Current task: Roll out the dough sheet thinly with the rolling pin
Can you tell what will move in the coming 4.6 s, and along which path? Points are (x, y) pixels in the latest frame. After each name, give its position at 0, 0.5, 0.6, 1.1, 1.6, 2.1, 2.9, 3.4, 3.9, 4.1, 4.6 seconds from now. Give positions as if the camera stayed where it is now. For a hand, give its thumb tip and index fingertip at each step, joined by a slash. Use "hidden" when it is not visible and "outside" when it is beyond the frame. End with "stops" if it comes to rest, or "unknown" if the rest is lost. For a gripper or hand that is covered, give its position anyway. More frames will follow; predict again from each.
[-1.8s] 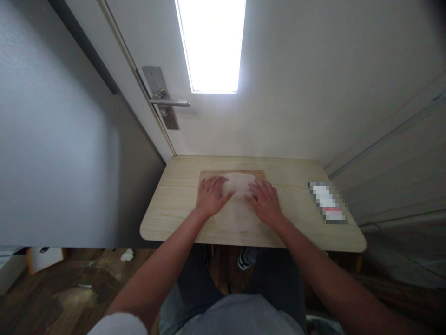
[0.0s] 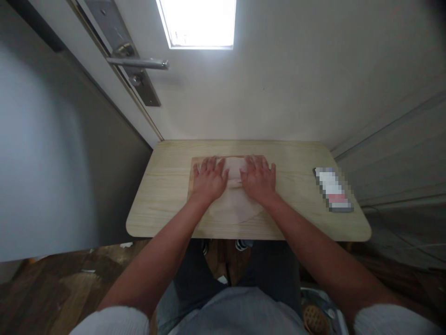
wooden rolling pin: (234, 182) (234, 174) (235, 179) (236, 185) (234, 170) (233, 165) (232, 162) (232, 166) (234, 184) (236, 192) (235, 183)
left hand: (228, 171)/(224, 160) (226, 168)/(223, 156) (227, 172)/(223, 160) (228, 179)/(224, 167) (226, 163)/(223, 153) (225, 158)/(223, 150) (224, 148)/(221, 144) (225, 155)/(221, 150) (226, 175)/(222, 165) (228, 187)/(224, 174) (227, 177)/(223, 167)
right hand: (243, 170)/(246, 157) (242, 167)/(246, 153) (243, 171)/(248, 157) (245, 177)/(251, 164) (241, 163)/(246, 152) (240, 158)/(246, 148) (238, 148)/(245, 143) (241, 157)/(247, 148) (244, 176)/(249, 162) (246, 188)/(251, 173) (244, 179)/(249, 165)

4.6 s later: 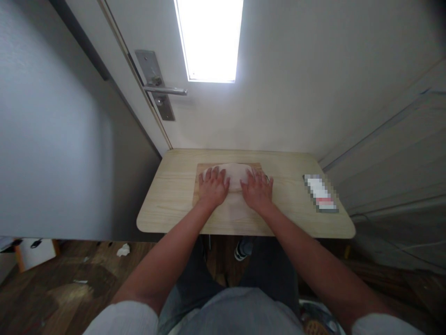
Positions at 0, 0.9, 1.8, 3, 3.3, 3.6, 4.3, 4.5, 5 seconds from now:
wooden rolling pin: (236, 185) (234, 180) (268, 191) (274, 182) (273, 180) (273, 182) (265, 196) (257, 194) (238, 197)
left hand: (229, 179)/(225, 171) (229, 178)/(227, 170) (256, 182)/(253, 173) (265, 161)/(263, 156) (266, 157)/(263, 154) (265, 161)/(262, 157) (255, 193)/(251, 181) (244, 197)/(240, 187) (226, 202)/(223, 191)
right hand: (243, 181)/(247, 170) (241, 176)/(245, 168) (282, 199)/(282, 194) (286, 189)/(285, 184) (286, 186)/(285, 182) (285, 190)/(285, 184) (278, 205)/(279, 199) (272, 201)/(270, 194) (255, 202)/(253, 195)

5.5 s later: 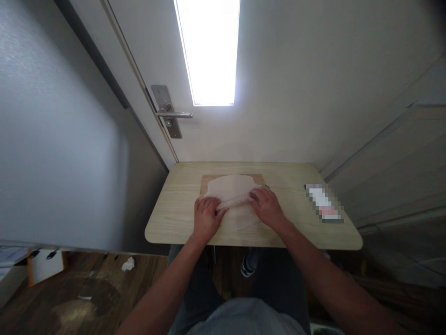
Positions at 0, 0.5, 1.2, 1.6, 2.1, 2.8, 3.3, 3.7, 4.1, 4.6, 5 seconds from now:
wooden rolling pin: (236, 202) (214, 204) (230, 198) (238, 195) (237, 193) (234, 188) (238, 204) (232, 198) (231, 192) (229, 184) (228, 181)
left hand: (225, 209)/(221, 204) (211, 211)/(207, 206) (219, 205)/(215, 202) (231, 196)/(224, 186) (232, 191)/(224, 179) (230, 181)/(223, 171) (230, 214)/(223, 197) (219, 199)/(214, 189) (219, 185)/(215, 176) (218, 177)/(217, 169) (219, 172)/(217, 165)
right hand: (249, 199)/(249, 196) (217, 187)/(220, 178) (239, 201)/(241, 192) (244, 197)/(247, 189) (242, 190)/(248, 181) (240, 183)/(245, 173) (249, 208)/(252, 197) (245, 201)/(247, 194) (240, 192)/(246, 181) (237, 179)/(242, 170) (236, 173)/(240, 166)

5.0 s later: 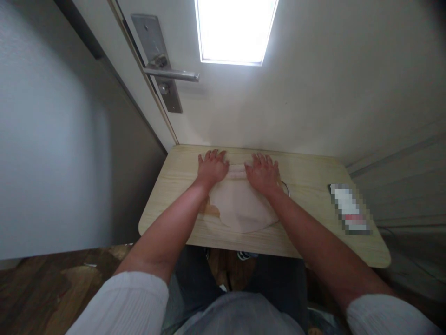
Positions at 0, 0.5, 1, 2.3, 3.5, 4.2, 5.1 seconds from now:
wooden rolling pin: (238, 173) (239, 179) (241, 192) (238, 172) (255, 191) (257, 182) (256, 172)
left hand: (228, 162)/(225, 152) (229, 171)/(226, 162) (231, 189)/(224, 174) (231, 165)/(228, 158) (246, 196)/(242, 187) (251, 175)/(246, 164) (251, 164)/(248, 156)
right hand: (248, 165)/(254, 155) (250, 178)/(256, 167) (250, 195)/(259, 181) (245, 166)/(252, 158) (266, 193)/(269, 185) (270, 175)/(274, 166) (265, 162)/(270, 157)

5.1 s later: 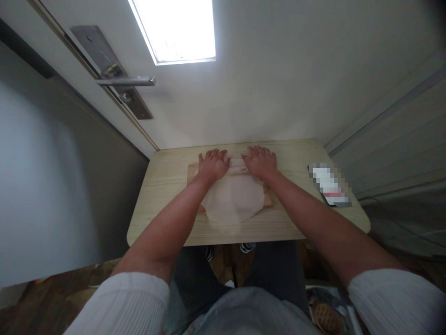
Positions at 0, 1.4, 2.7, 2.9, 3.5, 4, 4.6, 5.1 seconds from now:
wooden rolling pin: (237, 166) (241, 183) (235, 163) (236, 165) (239, 185) (217, 187) (215, 179) (212, 167)
left hand: (229, 158)/(227, 151) (233, 183)/(225, 167) (228, 154)/(224, 147) (228, 155)/(225, 148) (232, 190)/(231, 180) (208, 195)/(207, 186) (204, 173)/(204, 165) (203, 159)/(202, 155)
right hand: (244, 154)/(249, 148) (251, 181)/(259, 167) (242, 153)/(249, 148) (243, 155)/(249, 148) (250, 183)/(256, 171) (230, 183)/(234, 172) (223, 170)/(227, 159) (218, 157)/(223, 148)

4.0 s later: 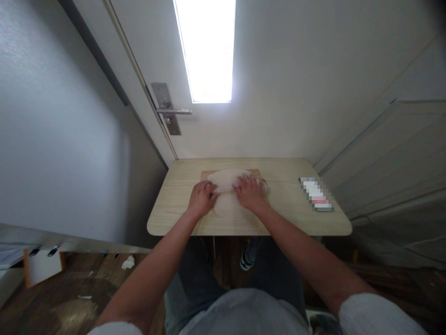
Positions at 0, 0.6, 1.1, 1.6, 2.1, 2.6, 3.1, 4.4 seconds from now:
wooden rolling pin: (226, 188) (224, 183) (222, 174) (221, 171) (223, 184) (226, 192) (224, 184) (222, 183)
left hand: (218, 194)/(218, 187) (216, 176)/(215, 171) (215, 167)/(214, 165) (214, 164)/(212, 167) (216, 178)/(214, 171) (219, 193)/(211, 182) (217, 181)/(212, 174) (217, 174)/(214, 170)
right hand: (236, 185)/(239, 178) (230, 175)/(234, 168) (227, 166)/(231, 160) (227, 163)/(231, 161) (231, 178)/(235, 169) (233, 190)/(239, 179) (230, 180)/(236, 172) (227, 175)/(233, 165)

